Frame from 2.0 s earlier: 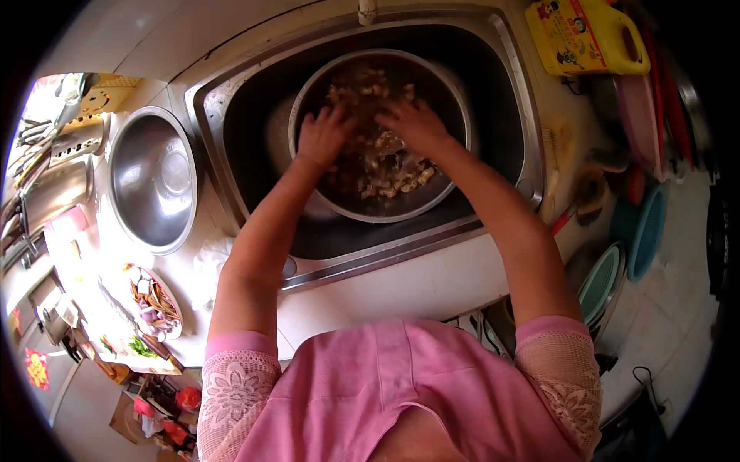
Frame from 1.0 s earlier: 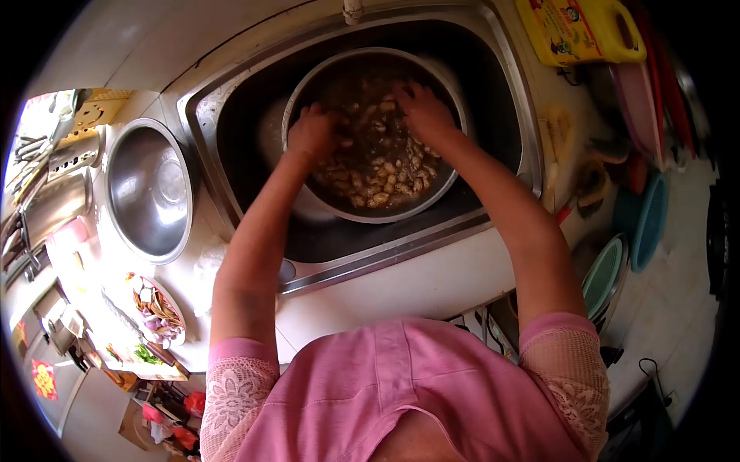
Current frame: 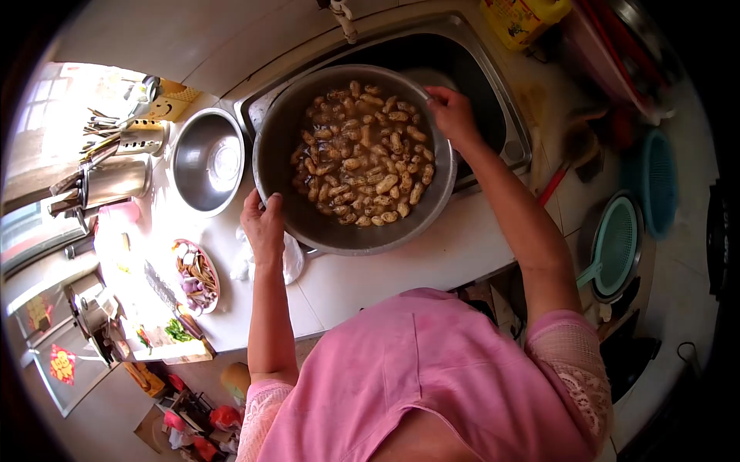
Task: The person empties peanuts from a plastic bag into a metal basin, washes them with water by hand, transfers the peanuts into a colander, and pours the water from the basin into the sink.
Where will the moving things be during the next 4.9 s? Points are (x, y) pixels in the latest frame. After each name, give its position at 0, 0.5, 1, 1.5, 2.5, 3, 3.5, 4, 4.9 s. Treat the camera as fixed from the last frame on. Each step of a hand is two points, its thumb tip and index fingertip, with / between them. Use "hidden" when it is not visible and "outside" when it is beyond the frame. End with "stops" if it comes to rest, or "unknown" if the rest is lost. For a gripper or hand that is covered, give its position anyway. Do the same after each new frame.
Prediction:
large metal basin: (354, 159) (322, 219) (310, 220) (311, 216) (310, 212) (308, 211) (303, 210) (301, 209) (303, 200)
pile of peanuts in shells: (363, 152) (327, 213) (320, 209) (327, 207) (327, 204) (325, 206) (319, 206) (317, 204) (317, 199)
left hand: (277, 196)/(274, 184) (264, 279)/(248, 256) (252, 284)/(233, 260) (247, 282)/(227, 255) (240, 276)/(218, 247) (241, 273)/(221, 245) (241, 268)/(221, 237) (242, 258)/(223, 232) (247, 235)/(231, 200)
right hand: (427, 100)/(424, 91) (368, 131)/(363, 114) (301, 182)/(293, 148) (301, 172)/(295, 136) (300, 178)/(298, 134) (299, 179)/(294, 138) stops

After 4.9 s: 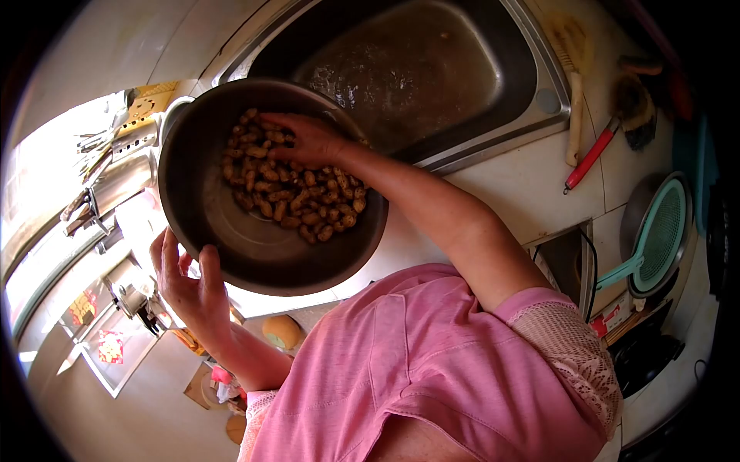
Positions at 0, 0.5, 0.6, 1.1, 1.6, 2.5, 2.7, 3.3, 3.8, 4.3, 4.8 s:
large metal basin: (273, 187) (268, 192) (267, 197) (285, 221) (291, 222) (318, 150) (335, 116) (337, 82) (348, 85) (339, 86) (315, 31)
pile of peanuts in shells: (290, 181) (288, 183) (289, 182) (306, 195) (312, 198) (345, 123) (363, 90) (355, 59) (361, 66) (355, 73) (317, 20)
left hand: (204, 251)/(181, 219) (206, 269)/(183, 245) (213, 282)/(189, 262) (240, 296)/(227, 288) (246, 284)/(245, 275) (257, 228)/(262, 215) (281, 194)/(286, 182) (310, 151)/(312, 148) (321, 153)/(323, 146) (281, 155)/(294, 151) (234, 97)/(243, 84)
right hand: (272, 157)/(263, 116) (272, 160)/(262, 121) (272, 161)/(257, 124) (261, 89)/(265, 81) (414, 59)/(410, 57) (314, 30)/(316, 28) outside outside outside outside outside

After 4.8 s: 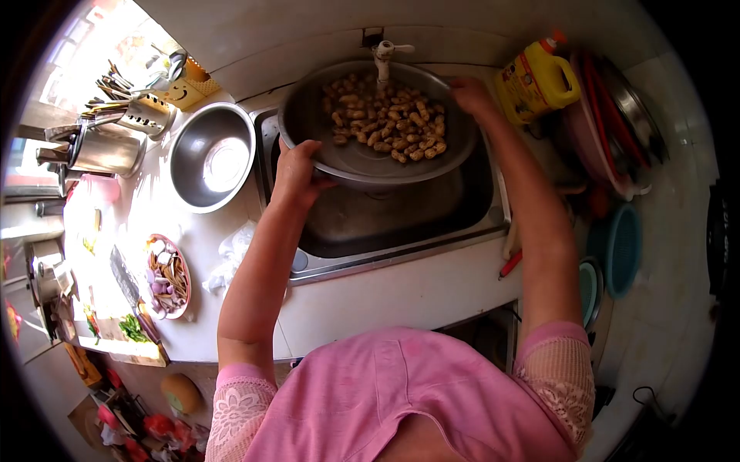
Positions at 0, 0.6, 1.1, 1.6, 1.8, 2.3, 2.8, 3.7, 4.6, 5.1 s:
large metal basin: (378, 125) (374, 124) (376, 118) (377, 115) (377, 117) (377, 122) (378, 145) (378, 164) (369, 179) (369, 179)
pile of peanuts in shells: (384, 118) (380, 124) (380, 118) (375, 110) (376, 109) (375, 109) (379, 148) (377, 164) (366, 177) (373, 177)
left hand: (315, 141)/(315, 134) (309, 123)/(315, 126) (311, 116)/(314, 121) (307, 114)/(312, 120) (307, 118)/(316, 120) (311, 137)/(307, 128) (323, 181)/(306, 159) (327, 197)/(310, 172) (345, 172)/(328, 177) (349, 167)/(342, 158)
right hand: (451, 90)/(448, 88) (458, 88)/(458, 89) (457, 82)/(460, 85) (458, 80)/(460, 82) (453, 78)/(454, 81) (451, 87)/(452, 92) (447, 104)/(452, 101) (441, 133)/(447, 130) (379, 165)/(386, 148) (420, 54)/(421, 44)

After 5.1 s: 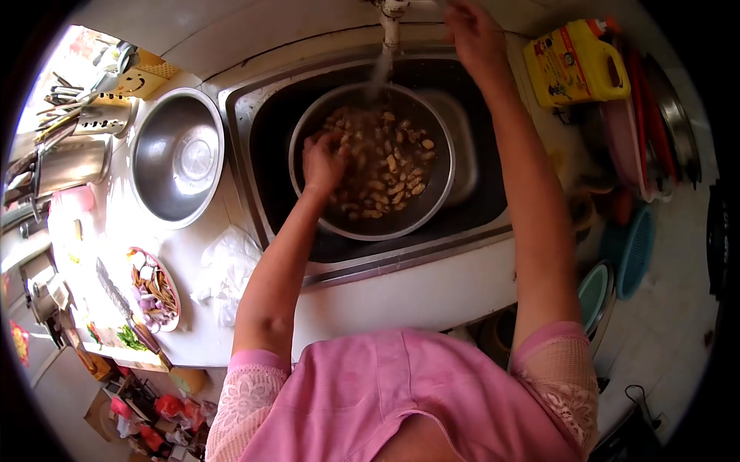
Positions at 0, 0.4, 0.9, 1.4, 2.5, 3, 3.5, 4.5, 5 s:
large metal basin: (371, 161) (371, 161) (371, 161) (371, 161) (371, 161) (371, 161) (371, 161) (291, 242) (263, 252)
pile of peanuts in shells: (376, 162) (376, 165) (374, 163) (369, 159) (368, 171) (371, 164) (371, 173) (318, 246) (289, 243)
left hand: (346, 151)/(338, 139) (344, 130)/(326, 114) (364, 202)/(361, 164) (353, 168)/(355, 146) (352, 162)/(350, 126) (349, 164)/(349, 145) (326, 176)/(307, 141) (225, 321)/(193, 286) (211, 330)/(174, 299)
right hand: (446, 14)/(447, 1) (393, 113)/(397, 100) (374, 209)/(374, 174) (376, 165)/(372, 147) (372, 149)/(369, 124) (383, 158)/(383, 133) (412, 153)/(408, 140) (396, 168)/(383, 171) (293, 213)/(305, 166)

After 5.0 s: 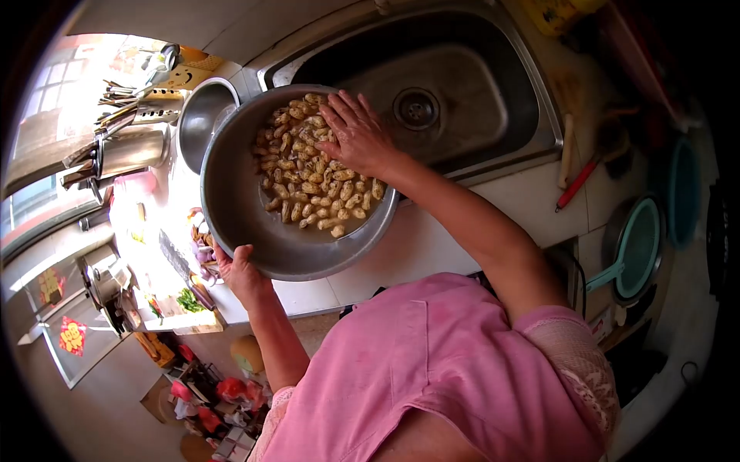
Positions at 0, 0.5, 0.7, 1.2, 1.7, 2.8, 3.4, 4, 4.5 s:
large metal basin: (301, 182) (302, 181) (303, 179) (302, 175) (299, 173) (308, 154) (297, 179) (331, 154) (409, 108)
pile of peanuts in shells: (319, 167) (326, 175) (329, 171) (330, 162) (327, 160) (328, 151) (321, 165) (385, 126) (430, 103)
left hand: (250, 248)/(220, 223) (247, 246)/(218, 223) (247, 243)/(217, 220) (249, 232)/(222, 206) (249, 227)/(222, 199) (278, 170)/(251, 134) (250, 256)/(227, 233) (288, 226)/(288, 212) (360, 146)/(360, 144)
right hand: (322, 142)/(328, 106) (308, 142)/(306, 105) (310, 140)/(310, 105) (309, 137)/(308, 103) (307, 137)/(314, 93) (311, 135)/(317, 102) (300, 144)/(297, 108) (310, 112)/(315, 94) outside

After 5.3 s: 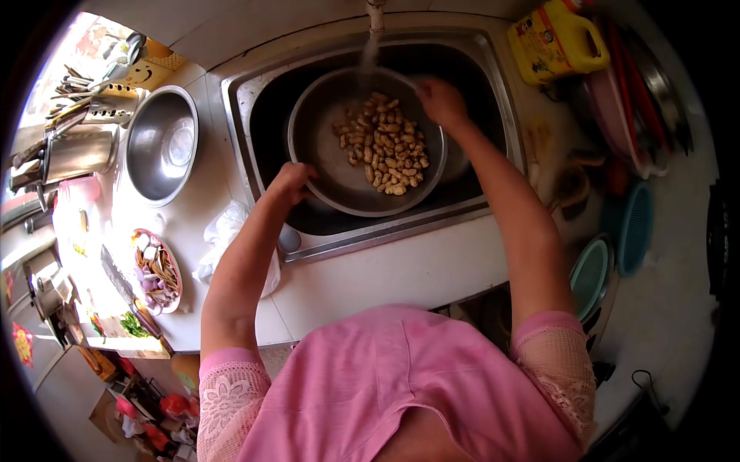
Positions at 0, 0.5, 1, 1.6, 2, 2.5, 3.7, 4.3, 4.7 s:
large metal basin: (368, 142) (374, 141) (372, 140) (376, 139) (377, 139) (377, 138) (375, 138) (335, 150) (370, 140)
pile of peanuts in shells: (383, 142) (370, 133) (362, 144) (375, 139) (380, 138) (373, 138) (372, 139) (352, 133) (374, 139)
left hand: (316, 171)/(317, 172) (333, 184)/(336, 184) (331, 180)/(333, 177) (334, 181)/(334, 181) (332, 183)/(335, 182) (332, 183)/(335, 183) (327, 180)/(331, 178) (273, 182)/(267, 171) (320, 179)/(318, 168)
right hand: (419, 89)/(422, 88) (356, 166)/(363, 138) (353, 191)/(342, 164) (359, 128)/(362, 99) (351, 129)/(357, 101) (351, 171)/(342, 142) (357, 162)/(349, 143) (407, 120)/(399, 113) (433, 98)/(428, 88)

